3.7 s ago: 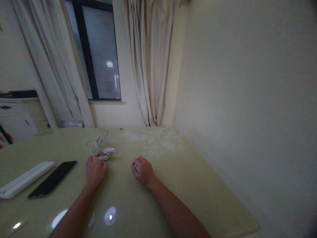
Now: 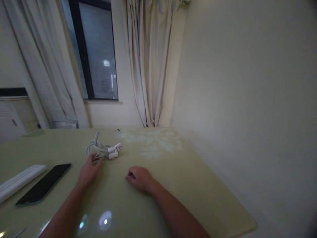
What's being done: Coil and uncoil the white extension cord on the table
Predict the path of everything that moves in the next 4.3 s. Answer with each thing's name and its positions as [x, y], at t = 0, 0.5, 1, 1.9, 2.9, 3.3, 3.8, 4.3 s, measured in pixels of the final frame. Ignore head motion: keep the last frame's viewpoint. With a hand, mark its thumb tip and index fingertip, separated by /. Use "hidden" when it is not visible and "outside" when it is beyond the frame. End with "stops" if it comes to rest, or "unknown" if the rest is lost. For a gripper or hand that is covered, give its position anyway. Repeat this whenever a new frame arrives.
white extension cord: [104, 149] [124, 153] [133, 154] [136, 156] [135, 155] [131, 159] [131, 152] [128, 155]
left hand: [102, 158]/[98, 156] [129, 169]/[127, 173] [127, 167]/[128, 158] [125, 164]/[123, 169] [99, 158]/[101, 157] [93, 160]/[96, 158] [97, 141]/[101, 134] [113, 135]/[116, 137]
right hand: [127, 179]/[129, 178] [141, 154]/[138, 155] [140, 153]/[138, 160] [140, 157]/[141, 155] [146, 156]/[146, 154] [141, 160]/[141, 160] [142, 155]/[142, 159] [142, 155]/[141, 160]

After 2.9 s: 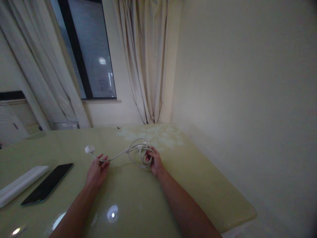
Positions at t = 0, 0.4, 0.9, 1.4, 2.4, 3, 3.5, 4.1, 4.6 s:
white extension cord: [136, 152] [132, 155] [132, 149] [128, 152] [114, 158] [115, 153] [131, 145] [140, 143] [137, 144]
left hand: [101, 157]/[103, 155] [95, 158]/[98, 156] [98, 140]/[101, 133] [113, 133]/[116, 135] [103, 121]/[109, 124] [100, 123]/[100, 127] [123, 130]/[123, 137] [132, 163]/[132, 140] [125, 141]/[130, 134]
right hand: [147, 152]/[147, 151] [142, 157]/[142, 156] [143, 152]/[143, 155] [143, 152]/[142, 156] [123, 173]/[123, 144] [112, 154]/[112, 153] [140, 130]/[141, 127] [150, 125]/[151, 122] [147, 128]/[147, 126]

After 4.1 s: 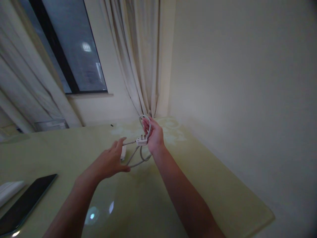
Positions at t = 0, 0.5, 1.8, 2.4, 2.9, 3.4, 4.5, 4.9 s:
white extension cord: [138, 145] [135, 147] [115, 152] [142, 150] [128, 150] [123, 155] [122, 154] [120, 159]
left hand: [130, 168]/[127, 140] [119, 143]/[125, 134] unknown
right hand: [148, 121]/[148, 118] [144, 125]/[145, 123] [137, 119]/[131, 122] [164, 110]/[162, 110] [148, 115]/[150, 118] [121, 133]/[127, 133] [119, 131]/[126, 125] [110, 141]/[116, 133]

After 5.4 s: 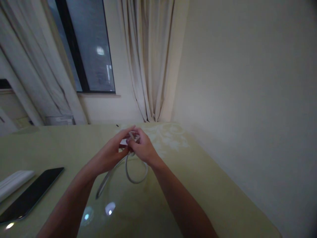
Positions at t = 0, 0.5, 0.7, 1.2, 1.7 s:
white extension cord: [127, 159] [129, 156] [129, 157] [137, 150] [140, 146]
left hand: [133, 146]/[137, 128] [113, 129]/[104, 111] [112, 126]/[100, 111] [119, 136]/[120, 129] [132, 144]/[137, 139]
right hand: [127, 140]/[129, 132] [142, 133]/[144, 126] [139, 134]/[141, 127] [155, 123]/[152, 118] [173, 117]/[174, 122]

